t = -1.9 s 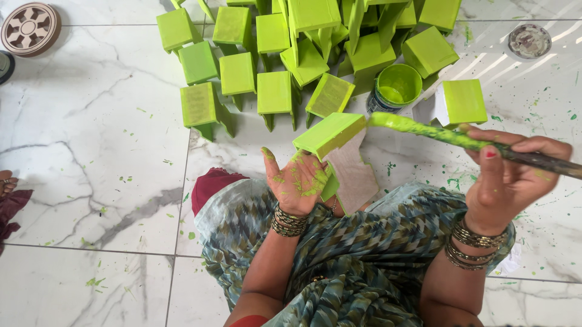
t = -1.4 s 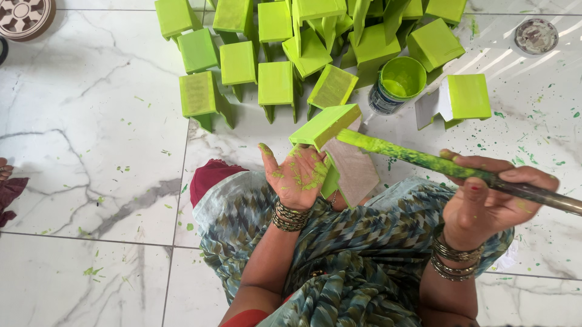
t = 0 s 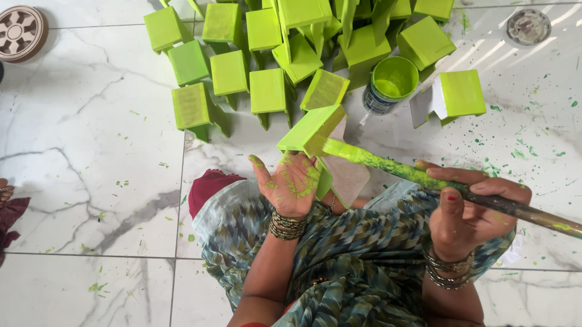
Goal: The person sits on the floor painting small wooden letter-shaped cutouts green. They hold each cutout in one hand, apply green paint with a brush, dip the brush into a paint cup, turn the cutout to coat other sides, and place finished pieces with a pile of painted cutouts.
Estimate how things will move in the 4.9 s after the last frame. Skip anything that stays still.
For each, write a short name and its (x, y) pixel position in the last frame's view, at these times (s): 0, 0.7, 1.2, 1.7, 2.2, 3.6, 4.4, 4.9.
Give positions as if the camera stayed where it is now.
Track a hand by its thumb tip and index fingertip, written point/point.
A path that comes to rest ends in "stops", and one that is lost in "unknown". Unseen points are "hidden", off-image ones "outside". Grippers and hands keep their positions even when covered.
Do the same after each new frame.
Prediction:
partly painted green wooden cutout: (325, 147) (322, 145) (321, 146) (320, 149) (321, 144) (317, 134) (308, 114) (307, 122)
long paintbrush: (450, 187) (443, 196) (441, 203) (470, 189) (435, 197) (425, 185) (412, 79) (423, 72)
left hand: (249, 159)/(298, 140) (246, 161)/(298, 140) (247, 162)/(298, 140) (245, 161)/(291, 146) (247, 154)/(296, 138) (250, 148)/(287, 143) (251, 143)/(292, 121) (249, 145)/(288, 119)
right hand: (446, 189)/(475, 185) (433, 195)/(459, 189) (434, 201)/(459, 194) (461, 195)/(487, 198) (430, 203)/(442, 211) (422, 190)/(434, 192) (404, 82)/(411, 78) (418, 76)/(422, 70)

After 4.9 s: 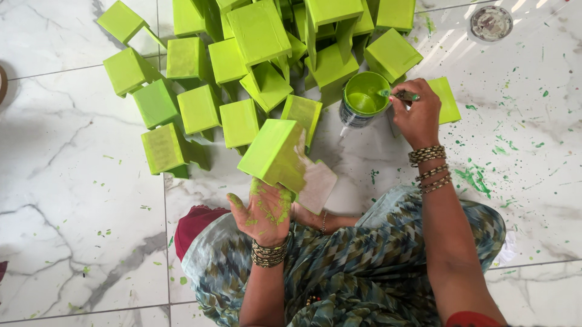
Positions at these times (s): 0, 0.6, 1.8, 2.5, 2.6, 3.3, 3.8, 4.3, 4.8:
partly painted green wooden cutout: (285, 162) (278, 169) (308, 166) (298, 161) (300, 161) (305, 158) (308, 158) (309, 159) (307, 155)
long paintbrush: (397, 94) (426, 117) (413, 176) (419, 211) (431, 210) (423, 197) (424, 188) (415, 201) (401, 223)
left hand: (226, 197)/(265, 160) (222, 208)/(260, 172) (238, 185)/(283, 159) (235, 184)/(276, 157) (236, 182)/(277, 156) (236, 178)/(278, 155) (239, 177)/(283, 154) stops
right hand: (392, 98)/(395, 93) (418, 117)/(426, 116) (423, 183)/(435, 178) (417, 214)/(426, 209) (428, 214)/(438, 209) (426, 204)/(437, 202) (430, 199)/(441, 197) (420, 209)/(429, 206) (405, 235)/(415, 234)

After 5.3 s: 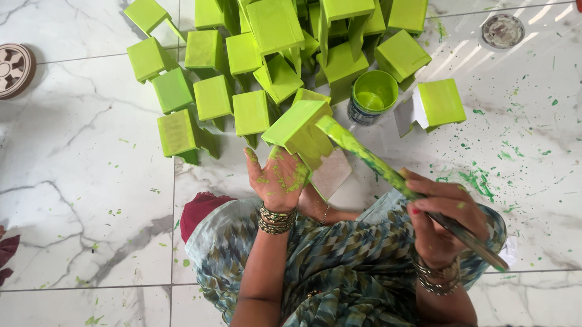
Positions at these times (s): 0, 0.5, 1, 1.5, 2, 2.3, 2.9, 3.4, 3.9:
partly painted green wooden cutout: (306, 142) (300, 133) (301, 131) (303, 125) (295, 126) (278, 136) (247, 136) (303, 106) (293, 93)
long paintbrush: (411, 193) (420, 209) (418, 202) (394, 185) (396, 207) (471, 232) (555, 272) (407, 72) (378, 69)
left hand: (244, 153)/(285, 133) (237, 150)/(276, 128) (243, 147)/(281, 126) (244, 143)/(286, 121) (232, 145)/(272, 121) (204, 157)/(250, 125) (140, 157)/(190, 122) (229, 89)/(269, 89) (226, 91)/(261, 88)
right hand: (412, 199)/(421, 199) (416, 212)/(423, 212) (411, 204)/(418, 201) (394, 186)/(399, 182) (393, 211)/(398, 206) (469, 232)/(484, 235) (567, 295)/outside (403, 70)/(413, 64) (371, 75)/(374, 67)

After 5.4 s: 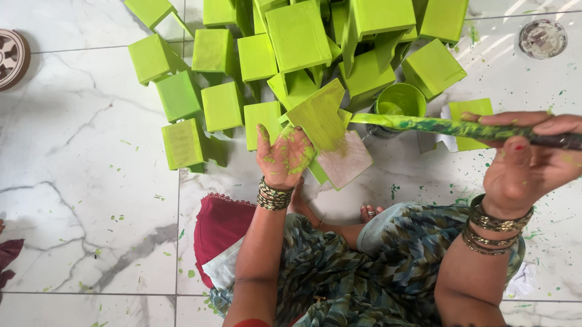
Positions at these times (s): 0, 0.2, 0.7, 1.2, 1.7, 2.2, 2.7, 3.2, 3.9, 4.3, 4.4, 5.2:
long paintbrush: (473, 130) (468, 149) (471, 169) (479, 181) (472, 181) (445, 104) (408, 103) (431, 108) (466, 101) (487, 94) (474, 110) (459, 158)
left hand: (256, 128)/(303, 120) (255, 129)/(303, 120) (252, 130)/(296, 122) (246, 130)/(294, 119) (244, 131)/(290, 118) (243, 132)/(289, 121) (246, 133)/(290, 123) (247, 133)/(293, 121) (249, 132)/(296, 123) (255, 127)/(302, 122) (257, 127)/(304, 120) (253, 130)/(301, 120)
right hand: (517, 135)/(534, 127) (485, 157)/(510, 145) (479, 172)/(501, 162) (476, 185)/(496, 174) (458, 184)/(476, 173) (439, 104)/(445, 100) (402, 106)/(407, 99) (429, 110)/(431, 103) (466, 92)/(479, 92) (543, 103)/(550, 98) (533, 115)/(541, 110) (466, 165)/(489, 153)

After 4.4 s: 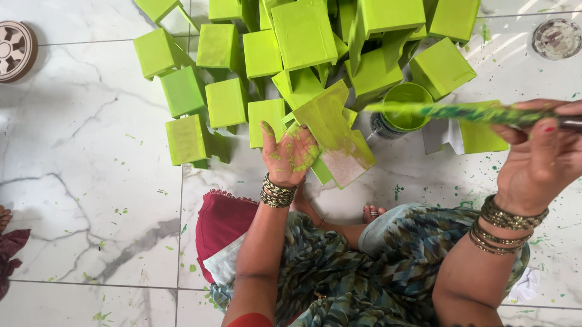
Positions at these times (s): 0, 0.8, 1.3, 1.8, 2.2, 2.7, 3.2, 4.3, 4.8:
partly painted green wooden cutout: (332, 132) (327, 129) (323, 127) (322, 126) (323, 127) (327, 128) (325, 125) (323, 125) (321, 122)
long paintbrush: (482, 114) (464, 164) (479, 172) (473, 190) (450, 189) (445, 192) (442, 196) (465, 204) (462, 209)
left hand: (260, 125)/(308, 119) (255, 128)/(304, 119) (250, 129)/(299, 117) (249, 132)/(297, 120) (248, 132)/(294, 115) (254, 136)/(302, 119) (250, 135)/(298, 117) (252, 138)/(299, 121) (248, 138)/(294, 121)
right hand: (543, 121)/(551, 116) (471, 172)/(495, 160) (481, 180)/(502, 168) (465, 191)/(477, 180) (442, 195)/(453, 183) (439, 195)/(451, 186) (436, 200)/(446, 191) (445, 201)/(460, 195) (449, 215)/(454, 204)

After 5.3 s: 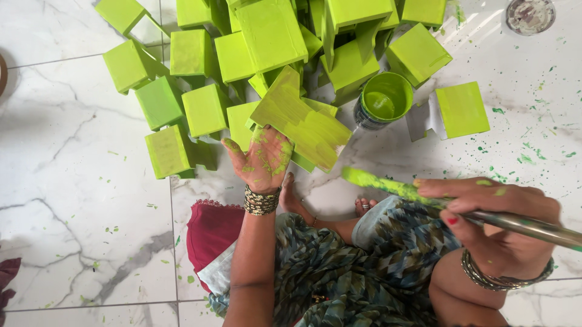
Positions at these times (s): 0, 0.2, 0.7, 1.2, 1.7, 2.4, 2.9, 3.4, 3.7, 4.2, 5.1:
partly painted green wooden cutout: (298, 118) (302, 118) (301, 118) (303, 121) (307, 125) (310, 125) (312, 126) (311, 124) (309, 123) (308, 123) (313, 127)
long paintbrush: (462, 207) (444, 201) (447, 196) (455, 190) (451, 168) (440, 185) (434, 182) (445, 197) (446, 198) (465, 218) (471, 167)
left hand: (222, 143)/(266, 120) (223, 143)/(270, 117) (222, 144)/(269, 115) (219, 143)/(267, 117) (224, 144)/(272, 122) (230, 144)/(278, 119) (238, 148)/(286, 121) (240, 150)/(287, 117) (240, 149)/(288, 119) (233, 148)/(280, 120) (233, 150)/(281, 122)
right hand: (446, 211)/(452, 200) (436, 208)/(444, 196) (442, 205)/(448, 193) (465, 194)/(473, 183) (471, 177)/(491, 165) (440, 192)/(454, 181) (435, 190)/(454, 179) (446, 204)/(458, 193) (451, 204)/(470, 190) (482, 231)/(488, 214) (472, 176)/(486, 168)

